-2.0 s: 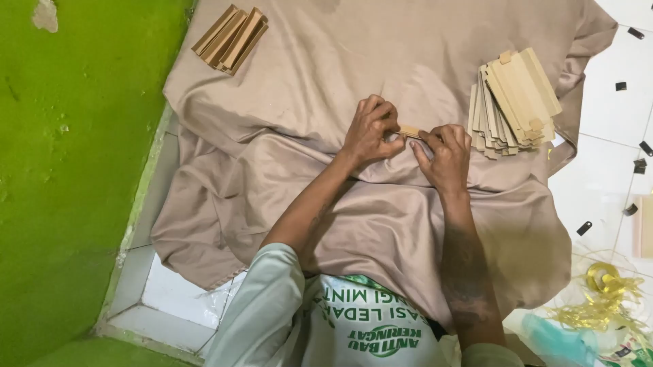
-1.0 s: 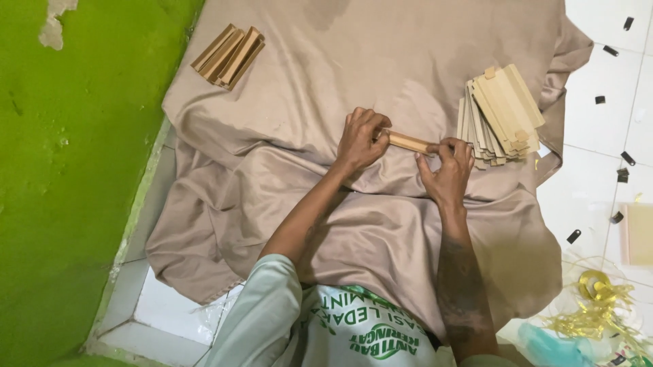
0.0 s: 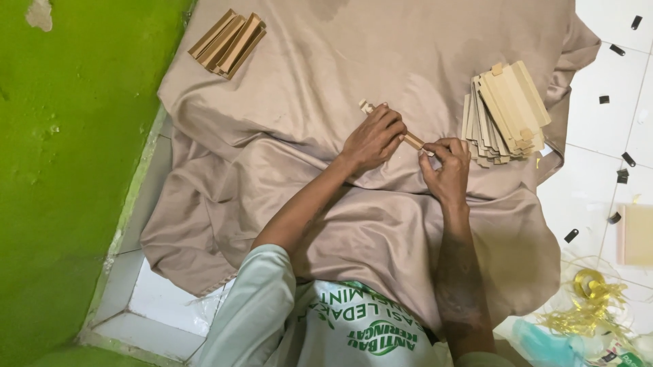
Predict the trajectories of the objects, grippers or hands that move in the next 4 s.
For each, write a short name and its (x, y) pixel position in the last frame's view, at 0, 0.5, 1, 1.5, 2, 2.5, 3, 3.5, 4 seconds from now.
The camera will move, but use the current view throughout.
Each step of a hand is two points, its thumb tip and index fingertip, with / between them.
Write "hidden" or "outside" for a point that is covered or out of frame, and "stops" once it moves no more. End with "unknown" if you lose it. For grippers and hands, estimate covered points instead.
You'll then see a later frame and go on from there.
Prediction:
narrow folded brown cardboard box: (399, 131) (394, 130) (393, 130) (395, 129) (411, 122) (396, 130) stops
left hand: (405, 136)/(401, 136) (408, 137)/(404, 135) (407, 136)/(403, 135) (409, 138)/(412, 133) (408, 147)/(403, 125) (390, 134)/(399, 114) (408, 142)/(410, 132) stops
right hand: (422, 155)/(424, 150) (418, 151)/(423, 144) (411, 152)/(414, 144) (408, 154)/(412, 148) (391, 169)/(402, 158) (425, 150)/(434, 137) (424, 149)/(426, 146) (415, 154)/(417, 140) (413, 148)/(415, 145)

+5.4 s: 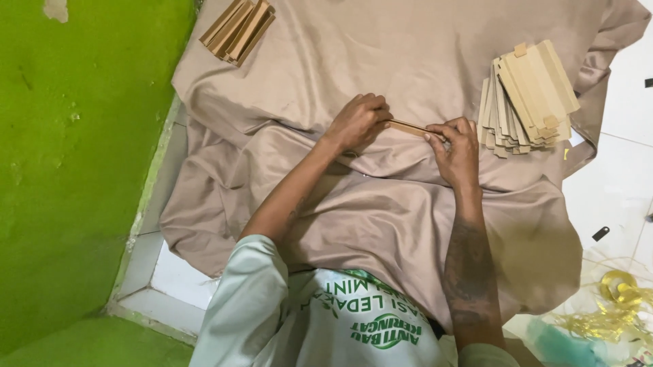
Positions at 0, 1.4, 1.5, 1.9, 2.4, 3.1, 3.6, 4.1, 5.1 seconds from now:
narrow folded brown cardboard box: (406, 126) (222, 22) (222, 18) (227, 14) hidden hidden hidden hidden hidden
flat tan cardboard box blank with end tabs: (538, 88) (538, 88) (538, 88) (538, 88) (535, 95) (519, 116) (423, 114) (418, 108) (418, 107)
left hand: (391, 124)/(390, 121) (226, 45)/(208, 26) (229, 38)/(211, 17) (413, 103)/(404, 75) (411, 102)/(402, 81) (411, 101)/(402, 81) (416, 128)/(428, 96) (384, 120)/(380, 108) (385, 104)/(376, 107)
right hand: (424, 136)/(428, 128) (426, 136)/(430, 129) (426, 136)/(430, 128) (424, 141)/(429, 130) (515, 134)/(531, 120) (520, 128)/(521, 132) (432, 138)/(423, 122) (434, 137)/(442, 128) (447, 125)/(450, 129)

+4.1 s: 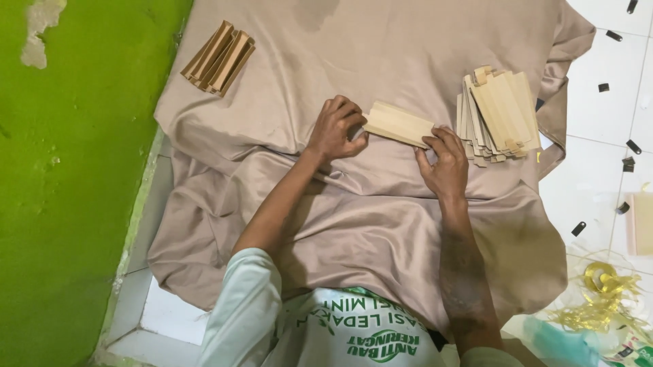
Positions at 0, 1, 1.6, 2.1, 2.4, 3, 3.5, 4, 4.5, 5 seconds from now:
left hand: (368, 136)/(363, 125) (368, 122)/(360, 125) (369, 128)/(359, 121) (383, 129)/(380, 128) (394, 147)/(385, 141) (372, 132)/(365, 130) (372, 138)/(371, 117) (374, 135)/(372, 135) (379, 149)/(372, 142) (374, 138)/(375, 134)
right hand: (417, 149)/(424, 140) (428, 137)/(431, 140) (422, 135)/(425, 135) (412, 144)/(404, 135) (393, 155)/(395, 133) (398, 152)/(419, 136) (401, 145)/(409, 127) (410, 139)/(410, 140) (384, 154)/(388, 139) (407, 145)/(413, 130)

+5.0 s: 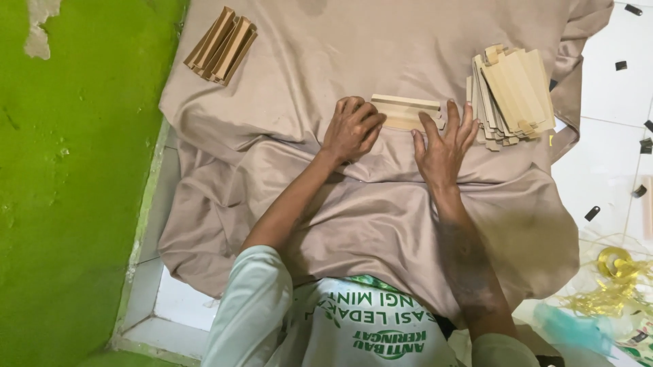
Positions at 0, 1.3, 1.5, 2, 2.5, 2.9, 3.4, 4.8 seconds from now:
flat tan cardboard box blank with end tabs: (405, 112) (393, 110) (390, 113) (412, 127) (408, 121) (405, 118) (416, 117) (413, 120)
left hand: (382, 124)/(382, 120) (389, 127)/(375, 94) (385, 136)/(381, 99) (380, 125)/(385, 119) (384, 125)/(377, 123) (387, 128)/(380, 120) (389, 118)/(376, 119) (399, 125)/(380, 102)
right hand: (415, 131)/(421, 116) (395, 161)/(411, 137) (386, 170)/(392, 145) (411, 137)/(413, 134) (417, 136)/(421, 131) (425, 128)/(423, 123) (424, 123)/(447, 109) (419, 132)/(446, 118)

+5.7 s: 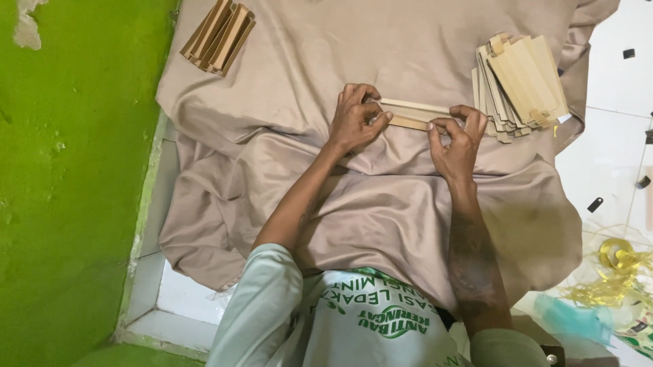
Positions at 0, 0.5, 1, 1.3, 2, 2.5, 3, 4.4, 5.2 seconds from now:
flat tan cardboard box blank with end tabs: (412, 114) (413, 111) (414, 115) (413, 108) (413, 111) (418, 100) (417, 99) (409, 97) (409, 133)
left hand: (388, 117)/(379, 121) (393, 124)/(383, 111) (388, 128)/(389, 116) (393, 120)/(393, 118) (383, 118)/(382, 115) (396, 115)/(394, 115) (396, 135)/(396, 127) (395, 128)/(404, 97) (400, 121)/(406, 93)
right hand: (433, 126)/(435, 125) (411, 128)/(423, 122) (427, 130)/(426, 127) (423, 124)/(418, 125) (434, 137)/(435, 126) (405, 135)/(403, 116) (407, 138)/(413, 123) (409, 130)/(411, 115) (412, 127)/(430, 95)

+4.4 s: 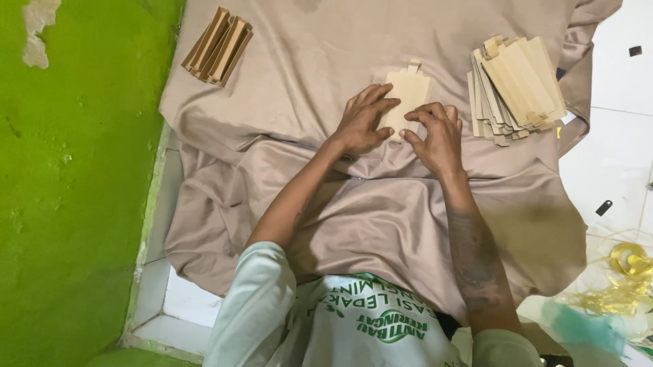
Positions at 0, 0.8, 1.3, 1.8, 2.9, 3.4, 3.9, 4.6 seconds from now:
flat tan cardboard box blank with end tabs: (404, 103) (406, 139) (404, 139) (404, 140) (405, 144) (398, 130) (401, 118) (403, 116)
left hand: (392, 134)/(400, 102) (396, 127)/(401, 99) (399, 124)/(397, 117) (397, 126)/(398, 117) (397, 126)/(408, 112) (384, 118)/(389, 108) (386, 142)/(402, 118) (393, 141)/(403, 115)
right hand: (406, 135)/(407, 120) (408, 132)/(426, 100) (410, 129)/(417, 116) (411, 130)/(428, 104) (412, 140)/(406, 128) (395, 174)/(398, 133) (398, 156)/(400, 136) (399, 141)/(409, 119)

